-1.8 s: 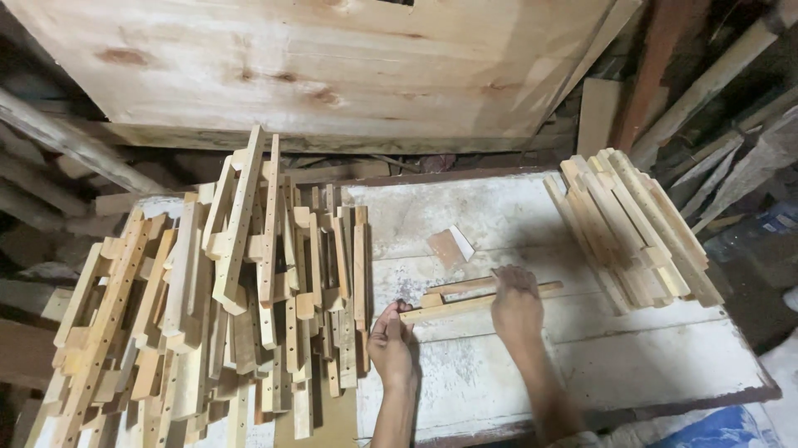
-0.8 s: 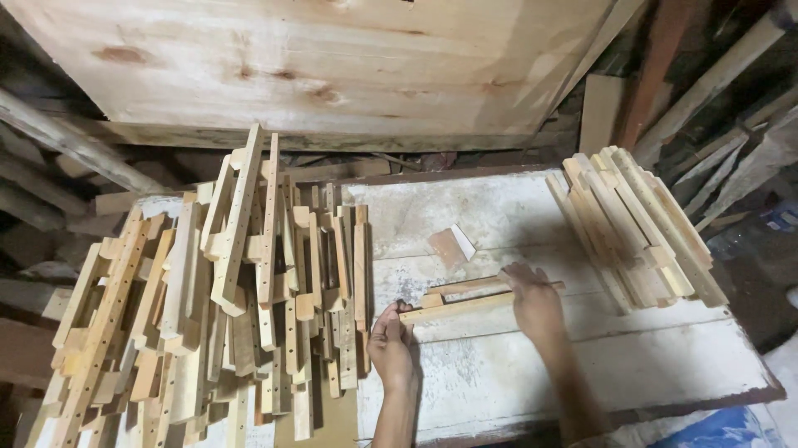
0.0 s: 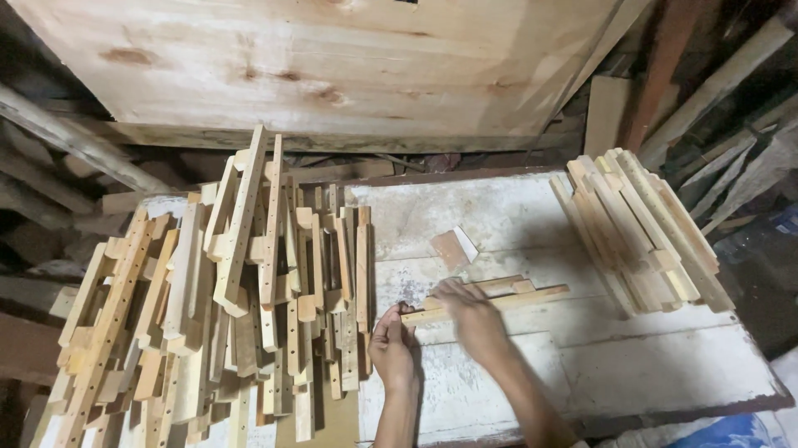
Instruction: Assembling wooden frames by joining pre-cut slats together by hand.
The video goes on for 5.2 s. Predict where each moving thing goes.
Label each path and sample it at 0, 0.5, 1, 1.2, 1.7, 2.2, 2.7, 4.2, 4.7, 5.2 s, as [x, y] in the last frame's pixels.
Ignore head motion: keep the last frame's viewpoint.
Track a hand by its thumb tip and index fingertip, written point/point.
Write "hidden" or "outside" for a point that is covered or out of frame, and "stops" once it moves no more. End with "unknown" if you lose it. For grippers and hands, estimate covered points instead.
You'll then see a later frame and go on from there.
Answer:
wooden slat frame with drilled holes: [487, 297] [488, 301] [489, 300] [481, 305] [480, 311] [478, 313] [477, 313] [488, 312] stops
small piece of sandpaper: [444, 290] [433, 299] [436, 310] [464, 303] [533, 287] [520, 297] [495, 301] [458, 309] [457, 310] [572, 336]
left hand: [396, 315]/[397, 307] [397, 316]/[398, 308] [398, 316]/[399, 307] [396, 315]/[397, 305] [407, 321]/[396, 305] [408, 320]/[406, 309] [410, 320]/[411, 312] [409, 324]/[410, 317] [407, 323]/[407, 315] [409, 325]/[400, 316]
right hand: [471, 311]/[433, 290] [457, 324]/[421, 300] [442, 341]/[421, 317] [550, 313]/[551, 292] [531, 298]/[522, 284] [522, 310]/[511, 295] [496, 321]/[478, 302] [459, 330]/[440, 318] [459, 332]/[441, 318] [584, 327]/[586, 328]

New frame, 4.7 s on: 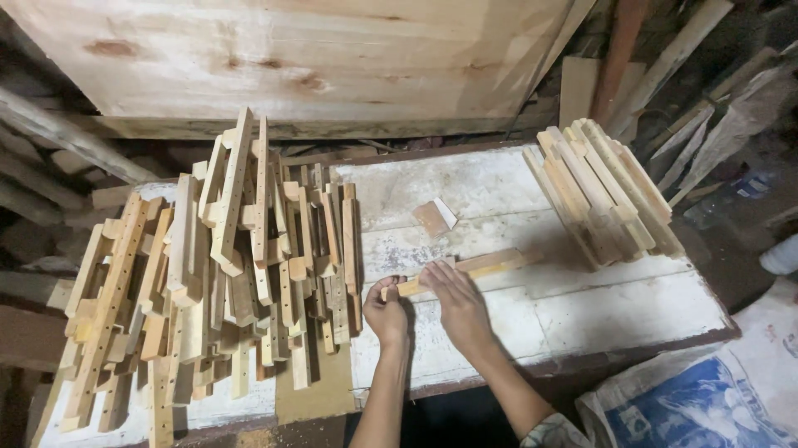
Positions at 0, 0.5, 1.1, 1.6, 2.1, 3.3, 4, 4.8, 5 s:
small piece of sandpaper: [436, 268] [545, 290] [479, 287] [452, 279] [492, 273] [484, 273] [484, 272] [470, 276] [470, 274]
right hand: [440, 287]/[422, 276] [556, 280]/[558, 281] [480, 289]/[475, 288] [456, 304]/[441, 284] [491, 284]/[484, 271] [482, 286]/[473, 271] [482, 289]/[473, 270] [484, 298]/[456, 272] [482, 299]/[459, 272]

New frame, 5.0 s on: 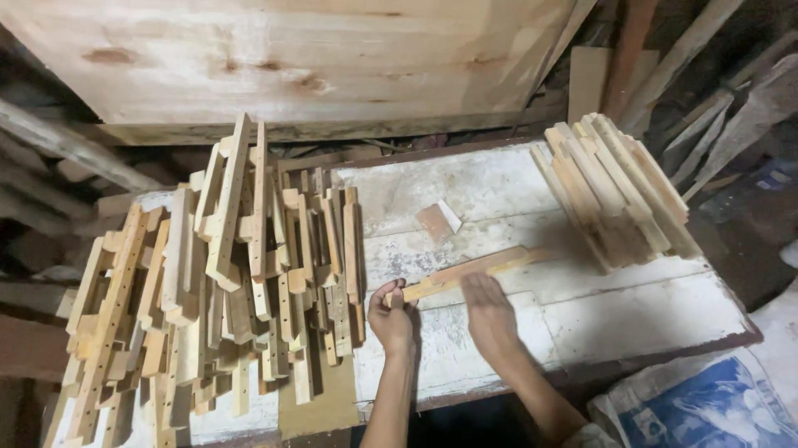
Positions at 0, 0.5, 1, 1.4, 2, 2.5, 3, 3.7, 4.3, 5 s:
wooden slat frame with drilled holes: [466, 274] [474, 281] [477, 283] [474, 279] [489, 278] [485, 281] [487, 282] [492, 278] [483, 282] [489, 277]
small piece of sandpaper: [475, 280] [553, 292] [510, 260] [473, 265] [505, 268] [531, 271] [537, 270] [469, 289] [535, 265] [445, 273]
left hand: [396, 290]/[395, 286] [388, 286]/[393, 277] [402, 293]/[398, 283] [397, 290]/[397, 281] [416, 292]/[418, 287] [429, 296]/[432, 286] stops
right hand: [488, 306]/[464, 278] [563, 302]/[558, 286] [513, 278]/[500, 253] [494, 286]/[461, 264] [556, 278]/[553, 276] [533, 295]/[521, 275] [538, 302]/[527, 266] [493, 326]/[461, 296] [539, 287]/[526, 266] [450, 309]/[433, 281]

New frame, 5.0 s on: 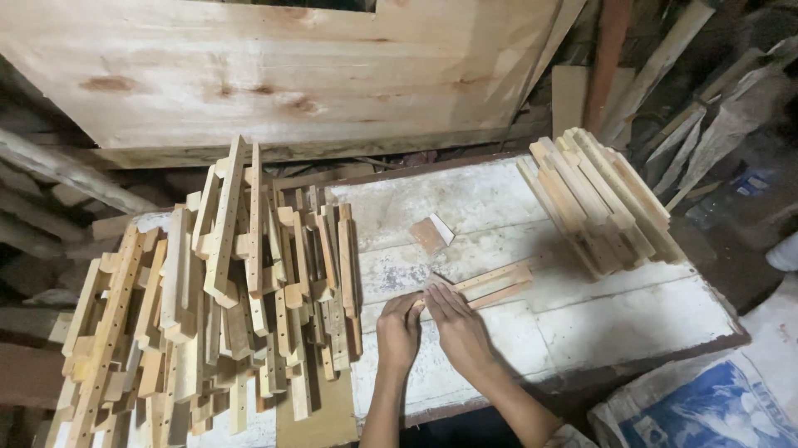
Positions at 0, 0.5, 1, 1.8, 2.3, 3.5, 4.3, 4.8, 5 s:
wooden slat frame with drilled holes: [481, 286] [480, 285] [482, 286] [475, 279] [540, 210] [600, 182] stops
wooden slat frame with drilled holes: [349, 274] [349, 274] [349, 274] [349, 274] [349, 274] [349, 274] [354, 257] [454, 282] [454, 269]
small piece of sandpaper: [438, 284] [438, 285] [440, 286] [557, 273] [631, 299] [563, 279] [362, 269] [464, 271] [477, 269]
left hand: [418, 304]/[426, 293] [417, 304]/[425, 294] [419, 303]/[425, 294] [398, 289]/[397, 274] [504, 201]/[479, 190] [505, 235]/[503, 231] [379, 312]/[352, 286] [428, 310]/[417, 298] [413, 301]/[409, 297]
right hand: [444, 319]/[426, 292] [444, 318]/[428, 293] [450, 321]/[429, 296] [538, 279]/[536, 263] [615, 280]/[618, 271] [623, 261]/[618, 263] [367, 258]/[363, 254] [470, 262]/[469, 258] [487, 258]/[483, 255]

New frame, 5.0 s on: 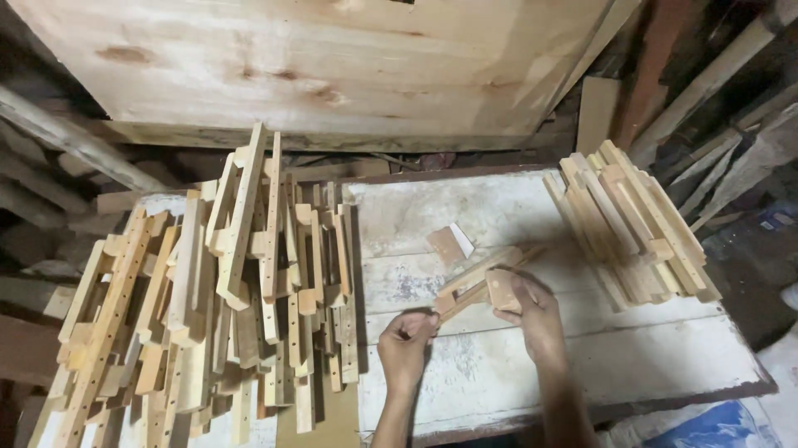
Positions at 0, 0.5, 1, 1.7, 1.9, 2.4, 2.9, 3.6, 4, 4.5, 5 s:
wooden slat frame with drilled holes: [478, 286] [461, 272] [469, 275] stops
small piece of sandpaper: [504, 290] [507, 260] [416, 308] [430, 300] [434, 298] [423, 304] [422, 307] [494, 269] [452, 294] [450, 288] [434, 302]
left hand: [436, 320]/[432, 315] [401, 301]/[404, 301] [407, 325]/[397, 313] [416, 326]/[400, 329] [415, 324]/[401, 325] [405, 330]/[398, 306] [411, 327]/[405, 318] stops
right hand: [517, 280]/[511, 275] [497, 277]/[490, 264] [440, 333]/[409, 311] [538, 264]/[531, 242] [457, 327]/[425, 302] [451, 333]/[415, 311] [441, 333]/[413, 312] [518, 297]/[489, 269] [484, 322]/[445, 299] [487, 316]/[444, 290] [468, 330]/[426, 307]

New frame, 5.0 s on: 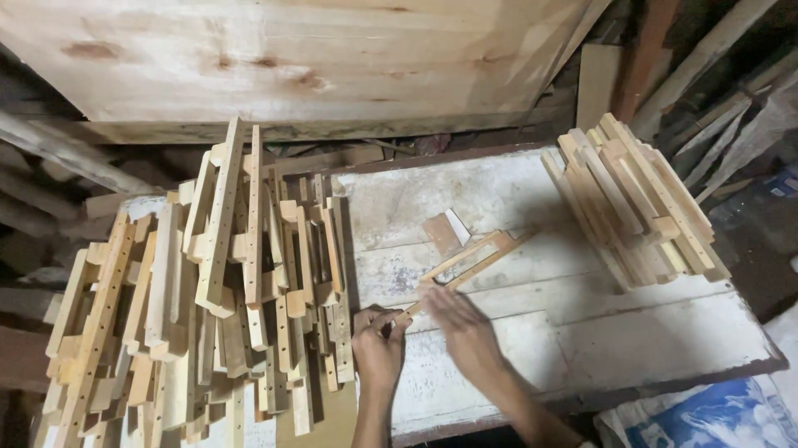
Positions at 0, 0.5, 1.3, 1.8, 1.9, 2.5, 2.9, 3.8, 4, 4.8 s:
small piece of sandpaper: [430, 292] [415, 303] [520, 238] [482, 257] [474, 261] [417, 295] [506, 243] [471, 263] [463, 268] hidden
left hand: [406, 322]/[400, 313] [400, 322]/[396, 311] [408, 322]/[400, 314] [408, 321]/[399, 315] [406, 319]/[398, 312] [404, 319]/[401, 316] [407, 319]/[400, 312] [405, 322]/[399, 313] [405, 320]/[399, 314] [412, 306]/[390, 295]
right hand: [466, 320]/[421, 298] [446, 323]/[404, 309] [525, 265]/[511, 237] [535, 253]/[524, 228] [489, 276]/[461, 259] [449, 321]/[409, 304] [517, 268]/[496, 241] [532, 256]/[523, 235] [488, 293]/[452, 267] [561, 264]/[544, 243]

